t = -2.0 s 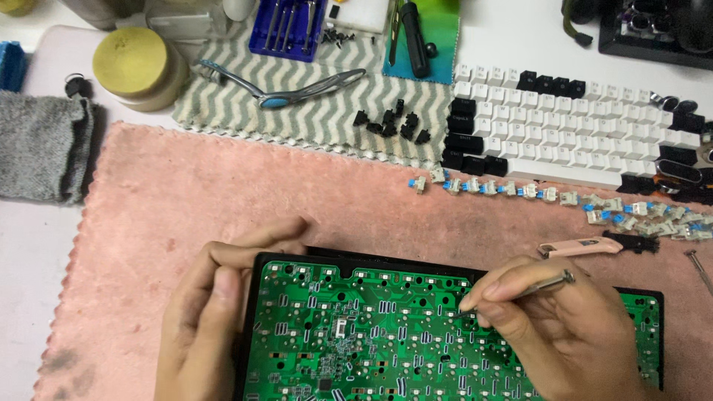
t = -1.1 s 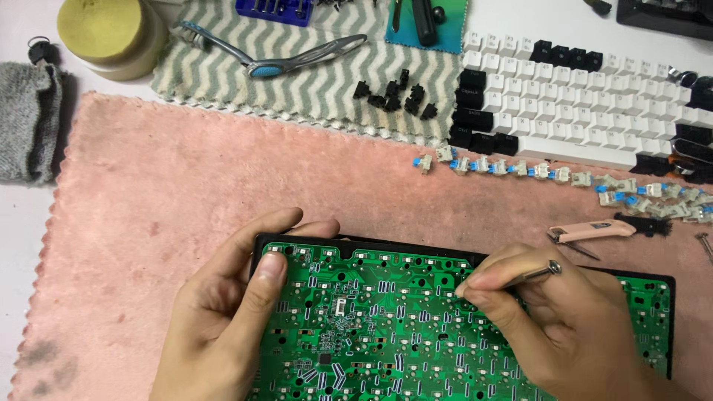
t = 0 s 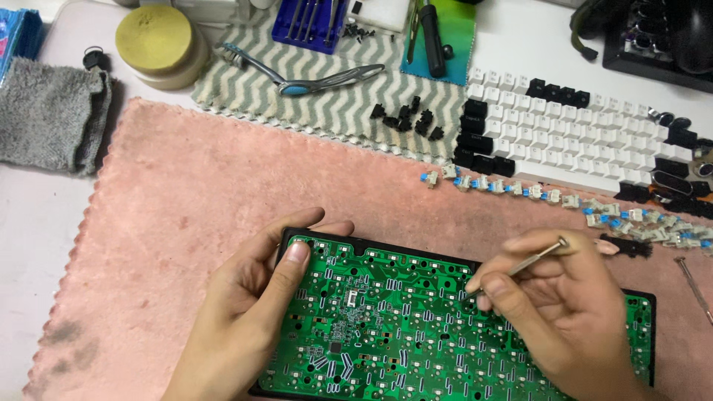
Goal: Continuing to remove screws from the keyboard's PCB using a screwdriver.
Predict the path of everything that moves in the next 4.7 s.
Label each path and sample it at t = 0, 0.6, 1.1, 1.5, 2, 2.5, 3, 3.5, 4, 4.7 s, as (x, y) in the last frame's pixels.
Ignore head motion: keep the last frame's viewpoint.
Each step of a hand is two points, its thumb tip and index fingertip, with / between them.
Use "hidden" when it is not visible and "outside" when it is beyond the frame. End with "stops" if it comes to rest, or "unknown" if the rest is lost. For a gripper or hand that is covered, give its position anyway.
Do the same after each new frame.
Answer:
green keyboard PCB in black frame: (455, 338) (453, 333) (449, 331) (451, 331) (451, 332) (451, 335) (461, 332) (468, 331) stops
small silver precision screwdriver: (517, 268) (518, 304) (517, 310) (506, 312) (506, 316) (509, 317) (579, 266) (592, 263) (571, 364) (485, 355)
left hand: (303, 250)/(328, 217) (302, 250)/(328, 218) (305, 249)/(331, 215) (307, 251)/(330, 220) (304, 252)/(328, 222) (306, 252)/(329, 222) (311, 258)/(304, 198) (402, 364)/(401, 307) outside/(458, 296) (463, 391)/(452, 299)
right hand: (495, 282)/(509, 256) (503, 301)/(534, 270) (500, 303)/(523, 286) (482, 307)/(503, 310) (478, 306)/(525, 350) (477, 308)/(522, 352) (541, 264)/(576, 267) (574, 270)/(573, 251) (543, 359)/(517, 322) (473, 328)/(461, 314)

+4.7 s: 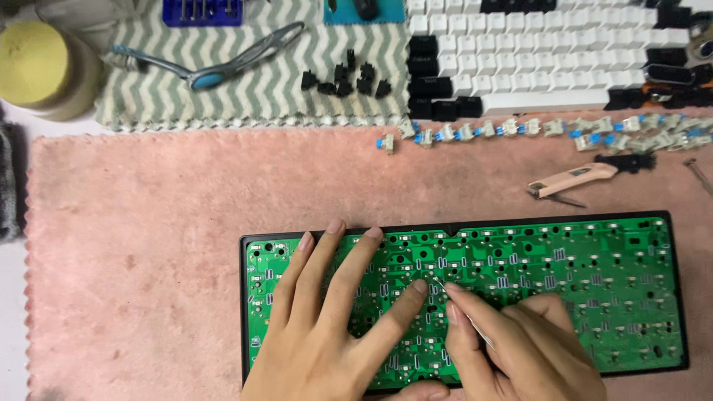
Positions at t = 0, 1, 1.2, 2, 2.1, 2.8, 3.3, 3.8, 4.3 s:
left hand: (453, 386)/(426, 283) (446, 374)/(424, 280) (446, 373)/(424, 280) (448, 381)/(423, 284) (449, 380)/(423, 284) (442, 382)/(426, 286) (440, 379)/(424, 284) stops
right hand: (462, 302)/(447, 289) (449, 303)/(442, 287) stops

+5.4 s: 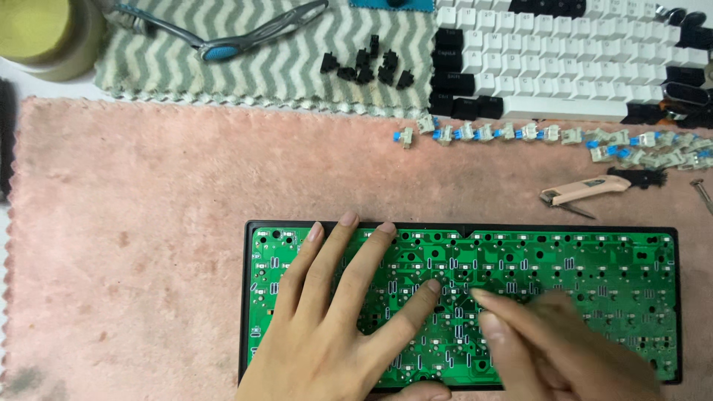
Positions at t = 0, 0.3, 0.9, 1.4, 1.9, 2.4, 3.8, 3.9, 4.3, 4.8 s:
small silver precision screwdriver: (513, 331) (534, 298) (503, 317) (497, 314) (500, 315) (497, 316) (492, 325) (492, 325) (491, 325) (494, 307)
right hand: (486, 318)/(468, 281) (498, 282)/(485, 272) (469, 284)/(453, 286) (461, 288)/(447, 279) (461, 290)/(453, 278) (462, 294)/(448, 277) (467, 300)/(437, 277) (461, 301)/(446, 290) (466, 301)/(440, 283) (466, 280)/(452, 279)

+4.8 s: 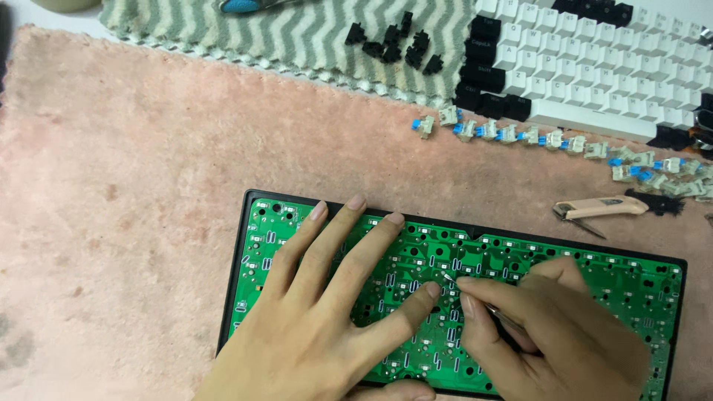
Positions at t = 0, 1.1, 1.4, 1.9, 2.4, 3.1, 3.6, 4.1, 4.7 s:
small silver precision screwdriver: (496, 315) (485, 327) stops
right hand: (470, 284)/(455, 282) (464, 295)/(457, 294) (461, 295)/(454, 295) (457, 288)/(459, 305) (464, 284)/(462, 305) (464, 286)/(461, 294) (463, 282)/(460, 304) (461, 283)/(457, 302) (459, 286)/(454, 299)

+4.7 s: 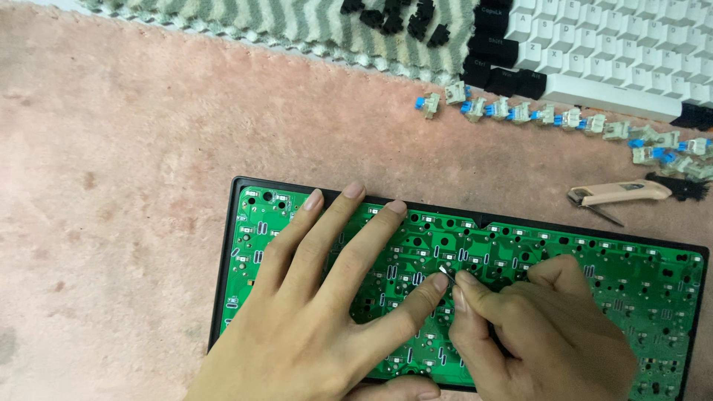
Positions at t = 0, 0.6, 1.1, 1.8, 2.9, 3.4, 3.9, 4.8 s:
right hand: (465, 277)/(459, 291) (460, 279)/(459, 293) (462, 282)/(460, 291) (460, 282)/(460, 296) (470, 278)/(460, 280) (476, 276)/(454, 267) (476, 281)/(449, 270) (472, 283)/(450, 261)

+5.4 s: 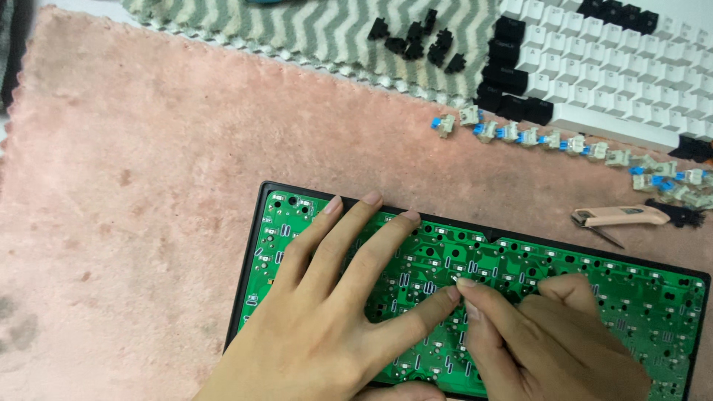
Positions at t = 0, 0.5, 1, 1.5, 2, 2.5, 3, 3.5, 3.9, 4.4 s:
small silver precision screwdriver: (498, 332) (499, 332) (527, 326) (539, 319) (604, 337) (618, 273) (555, 275) (549, 296) (566, 308) (557, 307)
left hand: (446, 390)/(462, 288) (446, 391)/(463, 288) (457, 356)/(466, 278) (469, 382)/(473, 281) (452, 392)/(440, 265) (446, 236)/(420, 214) (440, 215)/(411, 217) (440, 215)/(410, 217) (446, 214)/(410, 219) (442, 215)/(421, 215)
right hand: (478, 303)/(460, 276) (478, 298)/(457, 279) (499, 298)/(478, 277) (498, 278)/(491, 275) (539, 321)/(531, 310) (587, 274)/(546, 268) (521, 261)/(511, 270) (503, 274)/(499, 269) (523, 289)/(523, 281) (504, 286)/(510, 278)

